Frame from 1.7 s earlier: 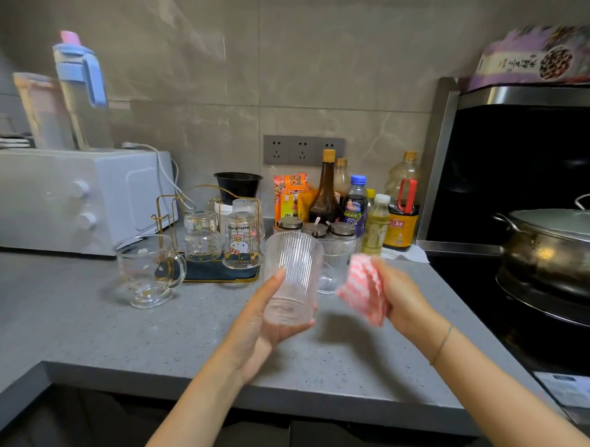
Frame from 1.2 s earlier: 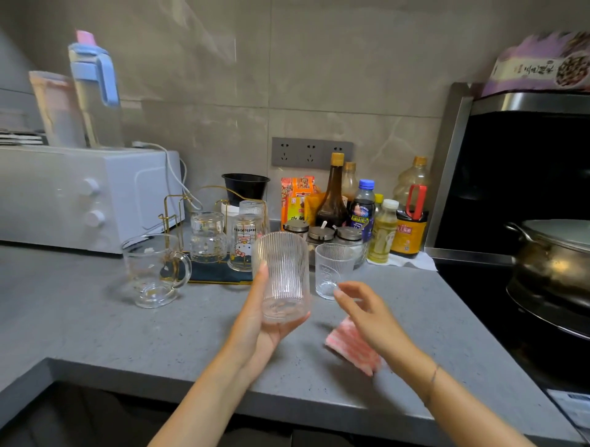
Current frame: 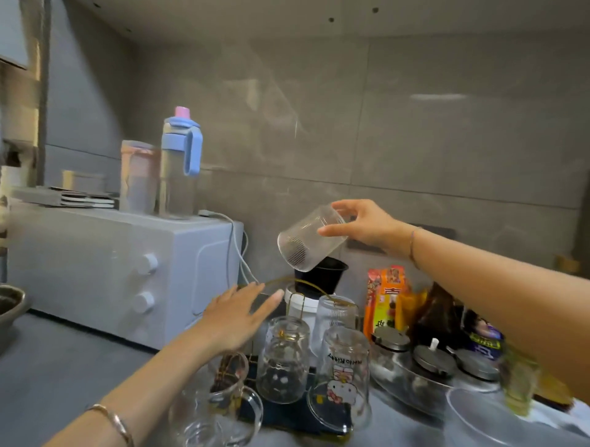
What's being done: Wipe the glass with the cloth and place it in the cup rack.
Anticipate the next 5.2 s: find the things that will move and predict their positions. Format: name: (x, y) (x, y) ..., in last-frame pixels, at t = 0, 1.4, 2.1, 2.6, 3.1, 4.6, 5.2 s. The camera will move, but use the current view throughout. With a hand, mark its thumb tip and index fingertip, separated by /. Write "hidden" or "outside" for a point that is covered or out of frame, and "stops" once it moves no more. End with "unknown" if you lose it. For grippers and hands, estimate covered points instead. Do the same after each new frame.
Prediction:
ribbed clear glass: (312, 238) (289, 306) stops
ribbed clear glass: (489, 424) (489, 424) (489, 424) (489, 424) (489, 424) (471, 437) (480, 446)
pink and white cloth: outside outside outside outside outside outside (523, 410)
left hand: (282, 290)/(267, 281) (278, 306)/(266, 278) (279, 308)/(264, 280) (334, 320)/(310, 279) outside/(432, 386) (502, 439)/(471, 417) (479, 421)/(504, 437)
right hand: (319, 231)/(326, 209) (286, 303)/(277, 288) (308, 274)/(304, 266) (398, 308)/(381, 290) outside outside (522, 430)/(506, 394)

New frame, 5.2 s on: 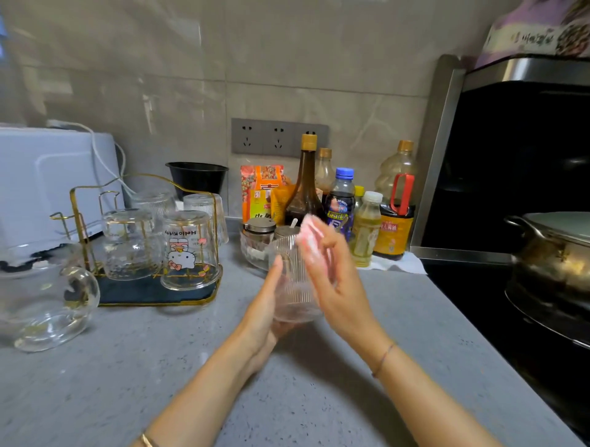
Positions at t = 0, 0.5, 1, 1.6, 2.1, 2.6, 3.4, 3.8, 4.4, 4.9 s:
ribbed clear glass: (296, 278) (279, 264) (307, 285) (289, 269) (302, 289) (296, 287) (291, 280) (300, 288) (311, 288) (292, 271)
pink and white cloth: (313, 241) (284, 264) (322, 245) (290, 268) (312, 252) (305, 256) (296, 265) (311, 251) (324, 243) (296, 267)
left hand: (285, 257)/(312, 268) (262, 245)/(289, 245) (300, 256)/(309, 255) (276, 249)/(300, 249) (291, 261)/(316, 264) (280, 256)/(312, 265) (277, 252)/(312, 262) (294, 259)/(315, 258) (299, 259)/(327, 267) (271, 250)/(300, 250)
right hand: (301, 252)/(304, 233) (287, 282)/(278, 246) (318, 257)/(310, 224) (285, 286)/(269, 257) (307, 264)/(296, 236) (300, 274)/(285, 245) (293, 282)/(275, 253) (307, 268)/(296, 238) (320, 261)/(308, 232) (287, 287)/(275, 253)

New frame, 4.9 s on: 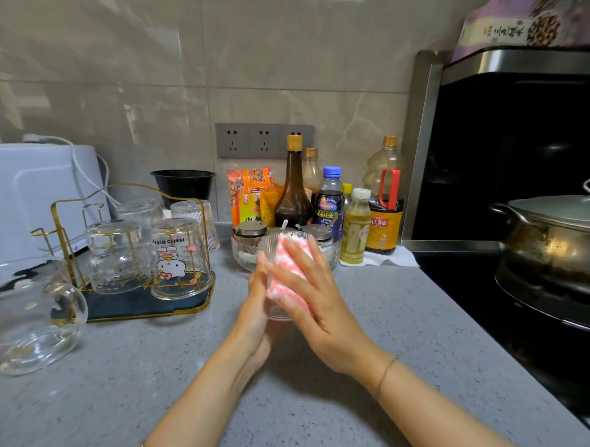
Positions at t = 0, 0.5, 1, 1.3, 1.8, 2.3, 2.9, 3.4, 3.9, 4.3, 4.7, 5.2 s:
ribbed clear glass: (286, 274) (302, 292) (279, 271) (296, 279) (280, 269) (301, 286) (283, 272) (299, 284) (284, 257) (303, 270) (283, 240) (289, 264)
pink and white cloth: (289, 269) (320, 243) (278, 278) (309, 251) (282, 273) (317, 245) (286, 269) (315, 245) (286, 260) (324, 198) (291, 277) (315, 165)
left hand: (264, 254)/(293, 252) (288, 260)/(318, 271) (260, 249)/(295, 255) (277, 256)/(312, 259) (259, 246)/(296, 252) (285, 259)/(312, 263) (264, 251)/(296, 255) (288, 256)/(317, 262) (260, 235)/(300, 240) (277, 239)/(323, 242) (243, 204)/(311, 226) (269, 213)/(320, 225)
right hand: (282, 290)/(267, 256) (313, 260)/(305, 230) (276, 297)/(260, 265) (305, 266)/(293, 235) (276, 295)/(260, 262) (311, 261)/(300, 232) (281, 288)/(268, 254) (312, 258)/(305, 225) (278, 280)/(263, 239) (324, 221)/(321, 162) (281, 324)/(255, 240) (315, 214)/(297, 129)

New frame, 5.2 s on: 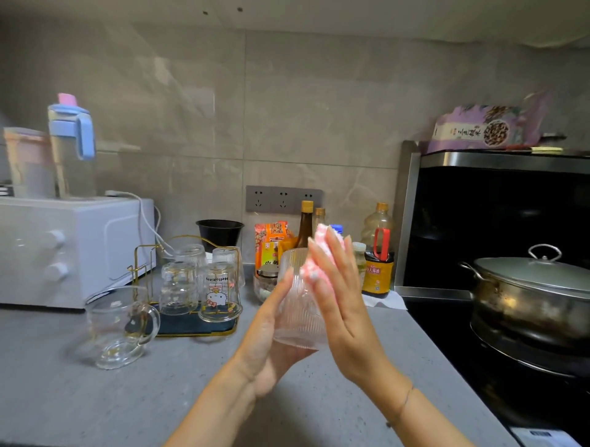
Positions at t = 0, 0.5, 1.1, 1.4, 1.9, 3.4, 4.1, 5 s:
ribbed clear glass: (303, 299) (296, 277) (292, 273) (298, 276) (298, 279) (321, 311) (321, 389) (311, 380)
pink and white cloth: (318, 253) (293, 292) (303, 278) (306, 273) (316, 272) (343, 262) (334, 384) (321, 369)
left hand: (296, 273)/(321, 277) (276, 262)/(320, 271) (286, 255)/(322, 266) (284, 261)/(322, 266) (289, 259)/(324, 259) (311, 281)/(334, 293) (296, 334)/(331, 365) (298, 355)/(297, 336)
right hand: (317, 276)/(311, 236) (290, 313)/(279, 271) (299, 301)/(296, 257) (299, 292)/(294, 253) (307, 287)/(317, 242) (344, 243)/(322, 233) (336, 416)/(319, 387) (306, 392)/(291, 357)

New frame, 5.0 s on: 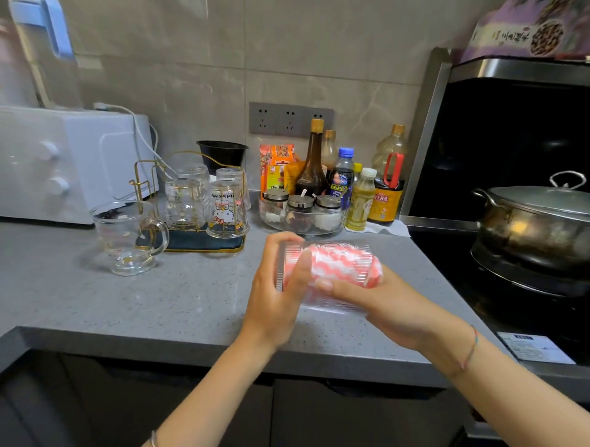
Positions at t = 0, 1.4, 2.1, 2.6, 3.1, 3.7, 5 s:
ribbed clear glass: (324, 277) (320, 257) (326, 249) (327, 254) (320, 253) (330, 251) (319, 251)
pink and white cloth: (335, 267) (327, 263) (335, 254) (335, 255) (326, 263) (341, 243) (326, 258)
left hand: (313, 252)/(309, 240) (297, 223)/(317, 244) (312, 224)/(305, 219) (311, 246)/(301, 216) (301, 222)/(326, 263) (318, 241)/(310, 213) (295, 218)/(301, 238)
right hand: (320, 286)/(304, 257) (303, 287)/(299, 255) (313, 274)/(307, 240) (310, 287)/(306, 239) (304, 286)/(290, 267) (326, 259)/(315, 227) (302, 284)/(291, 259)

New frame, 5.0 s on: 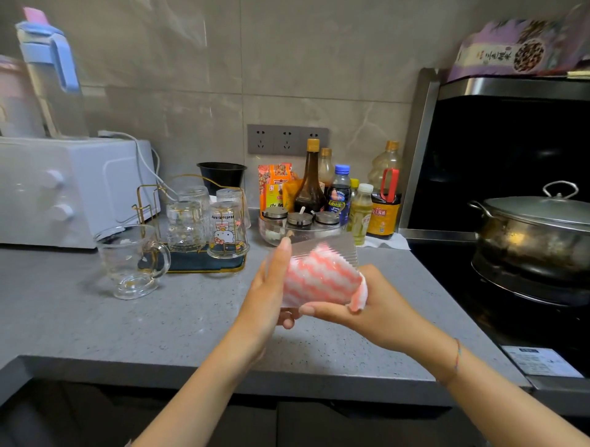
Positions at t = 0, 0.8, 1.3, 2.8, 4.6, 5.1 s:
ribbed clear glass: (317, 272) (319, 274) (327, 278) (335, 274) (296, 259) (297, 255)
pink and white cloth: (324, 279) (326, 275) (336, 272) (347, 269) (304, 272) (308, 275)
left hand: (292, 241)/(299, 258) (290, 239)/(312, 265) (316, 276)/(308, 233) (325, 262)/(315, 249) (272, 226)/(313, 241) (274, 221)/(325, 245)
right hand: (301, 306)/(290, 282) (307, 290)/(294, 271) (320, 278)/(310, 254) (335, 270)/(319, 255) (307, 290)/(291, 253) (305, 295)/(294, 255)

